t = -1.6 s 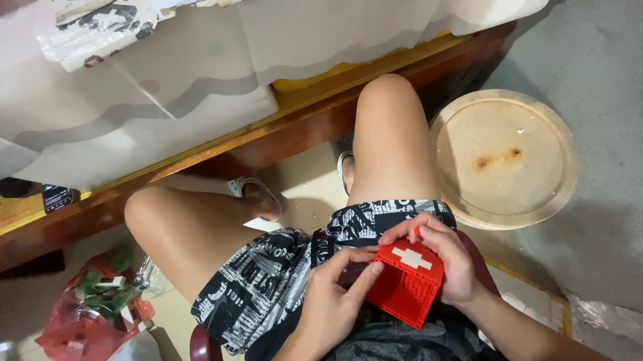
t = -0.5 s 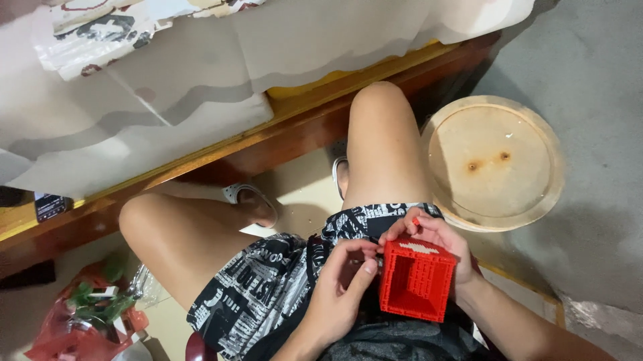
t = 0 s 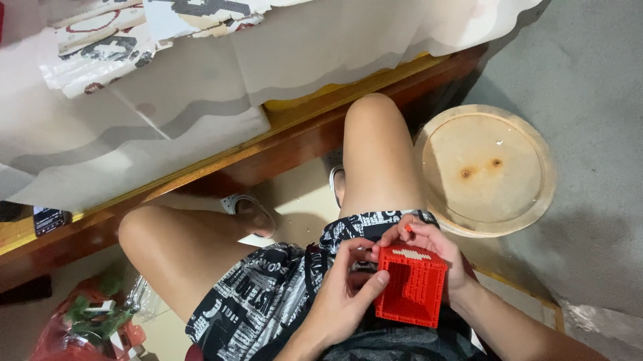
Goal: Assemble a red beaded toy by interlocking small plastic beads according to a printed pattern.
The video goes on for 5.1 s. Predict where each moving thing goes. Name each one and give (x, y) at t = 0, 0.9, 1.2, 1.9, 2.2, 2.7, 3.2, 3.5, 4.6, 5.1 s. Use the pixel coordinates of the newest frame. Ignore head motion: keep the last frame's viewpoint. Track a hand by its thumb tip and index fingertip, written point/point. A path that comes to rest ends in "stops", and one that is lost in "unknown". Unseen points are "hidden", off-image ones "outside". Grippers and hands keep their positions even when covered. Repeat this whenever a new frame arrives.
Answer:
red bead box with white cross: (411, 286) (177, 282) (101, 184) (159, 130) (181, 149) (256, 224) (397, 334) outside outside outside
open red bead ring: hidden outside outside outside outside outside (385, 221) (401, 243) (372, 298) (388, 316)
small red bead: (408, 229) (349, 182) (274, 85) hidden hidden hidden hidden hidden hidden hidden
left hand: (384, 271)/(375, 249) (300, 224)/(321, 182) (237, 187)/(277, 158) (277, 150)/(307, 148) (278, 161)/(308, 157) (287, 200)/(314, 200) (383, 271)/(388, 264) (397, 281)/(402, 268) (367, 263)/(392, 251) (268, 254)/(328, 251)
right hand: (412, 227)/(407, 241) (354, 176)/(340, 200) (279, 80)/(269, 88) outside outside outside (444, 182)/(426, 195) (457, 216)/(435, 221) (427, 250)/(403, 254) (431, 264)/(425, 262)

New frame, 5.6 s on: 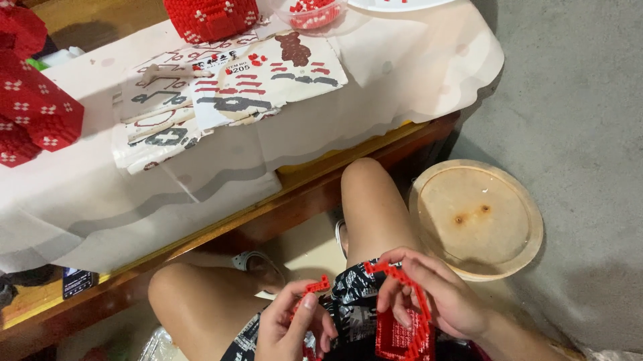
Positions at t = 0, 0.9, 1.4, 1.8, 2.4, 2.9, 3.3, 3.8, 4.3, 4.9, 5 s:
open red bead ring: (364, 313) (378, 340) (379, 350) (389, 330) (454, 310) (380, 312) (409, 306) (420, 300) (430, 309) (433, 322) (432, 322)
left hand: (313, 295)/(327, 290) (362, 343)/(356, 343) unknown
right hand: (403, 265)/(377, 270) (375, 343)/(365, 340) outside/(367, 360) (386, 349)/(376, 337) (448, 306)/(437, 314) (430, 289)/(405, 292) (419, 298)/(404, 313) (421, 304)/(398, 299) (425, 310)/(414, 324) (431, 331)/(415, 324) (431, 331)/(416, 323)

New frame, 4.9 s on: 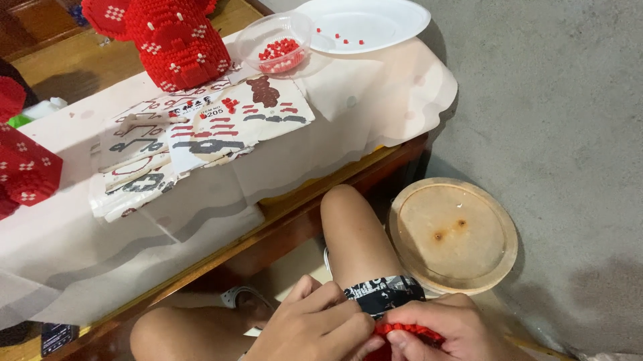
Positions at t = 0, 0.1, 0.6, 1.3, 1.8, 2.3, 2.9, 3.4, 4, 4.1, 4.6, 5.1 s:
red bead box with white cross: (382, 353) (382, 353) (382, 353) (382, 353) (382, 353) (382, 353) (382, 353) outside (364, 352) (361, 352) (353, 335) (352, 335)
open red bead ring: (402, 330) (401, 330) (401, 331) (388, 328) (353, 206) (130, 141) (160, 155) stops
small red bead: hidden hidden hidden (255, 174) (197, 126) (264, 292) (317, 307) (351, 348) (343, 331) (341, 330) hidden hidden
left hand: (385, 331)/(350, 335) (382, 332)/(354, 337) (383, 336)/(357, 337) (255, 181)/(251, 189) (198, 135)/(200, 136) (268, 295)/(271, 291) (315, 314)/(320, 304) (352, 353)/(356, 352) (341, 337)/(345, 327) (340, 336)/(344, 326) (364, 352)/(364, 341) (364, 358)/(364, 349)
right hand: (394, 337)/(383, 333) (393, 337)/(382, 331) (390, 334)/(383, 337) (431, 292)/(406, 295) (409, 171)/(387, 166) (150, 126)/(154, 137) (341, 266)/(325, 257) outside/(366, 317) outside/(363, 309) outside/(361, 308) outside/(357, 301) outside/(357, 300)

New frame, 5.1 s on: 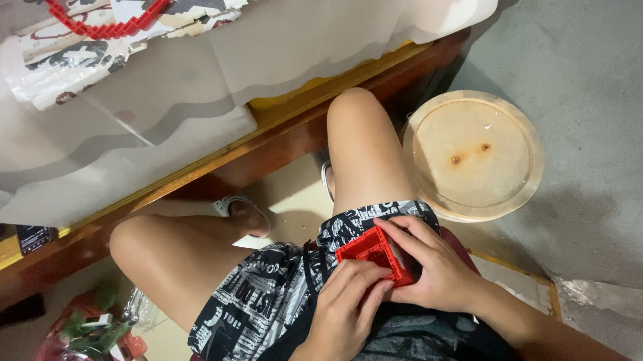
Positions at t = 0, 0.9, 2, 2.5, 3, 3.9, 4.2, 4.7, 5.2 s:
red bead box with white cross: (376, 260) (375, 259) (375, 262) (375, 262) (376, 265) (379, 282) (387, 301) (390, 310) (386, 297)
left hand: (388, 285)/(388, 275) (391, 285)/(390, 276) (397, 291)/(395, 282) (394, 289)/(396, 282) (388, 284)/(388, 282) (334, 247)/(338, 244) (365, 274)/(387, 250) (376, 279)/(384, 261) (385, 299)/(372, 267)
right hand: (379, 292)/(376, 220) (380, 291)/(376, 222) (385, 288)/(375, 224) (384, 288)/(375, 224) (375, 301)/(371, 228) (390, 319)/(379, 225) (398, 335)/(383, 244) (398, 334)/(375, 257) (386, 310)/(396, 271)

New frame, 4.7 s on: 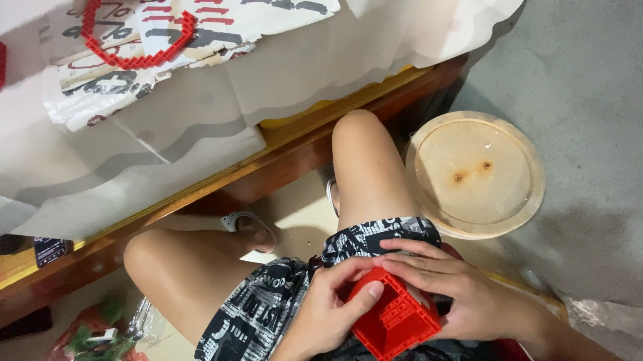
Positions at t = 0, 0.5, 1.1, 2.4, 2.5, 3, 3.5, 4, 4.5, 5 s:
red bead box with white cross: (392, 313) (386, 301) (374, 306) (353, 358) stops
open red bead ring: (138, 28) (138, 28) (138, 28) (103, 49) (90, 81) (287, 262) (321, 259) (337, 259) (367, 299) (356, 314)
left hand: (379, 283)/(387, 268) (387, 299)/(374, 268) (364, 267)/(366, 254) (345, 269)/(355, 252) (317, 255)/(334, 244) (191, 260)/(221, 228) (243, 270)/(262, 245) (256, 261)/(270, 245) (307, 290)/(323, 272) (343, 296)/(346, 285)
right hand: (400, 338)/(378, 262) (389, 315)/(397, 274) (396, 321)/(373, 247) (144, 74)/(138, 85) (146, 112)/(140, 115) (362, 313)/(330, 291) (434, 269)/(418, 254) (464, 223)/(459, 240) (401, 252)/(376, 241) (364, 288)/(363, 301)

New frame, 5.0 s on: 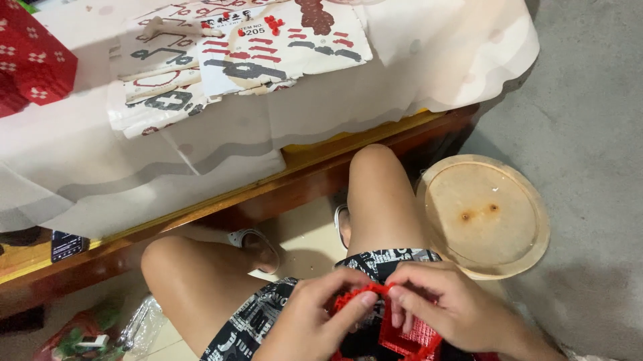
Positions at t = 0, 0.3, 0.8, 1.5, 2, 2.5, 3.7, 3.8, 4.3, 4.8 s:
open red bead ring: (380, 319) (382, 325) (386, 327) (384, 324) (383, 326) (368, 320) (389, 293) (389, 293) (389, 302) (388, 304)
left hand: (372, 297)/(373, 290) (381, 305)/(375, 314) (377, 304)/(380, 309) (378, 302)/(383, 315) (375, 300)/(378, 301) (363, 294)/(368, 288) (392, 309)/(387, 297) (390, 307)/(387, 298) (392, 314)/(392, 306) (387, 316)/(389, 310)
right hand: (391, 291)/(388, 306) (391, 304)/(392, 318) (389, 302)/(383, 313) (389, 304)/(376, 308) (388, 301)/(386, 311) (385, 332)/(392, 338) (402, 311)/(401, 311) (401, 311)/(399, 308) (401, 316)/(399, 312) (397, 316)/(394, 310)

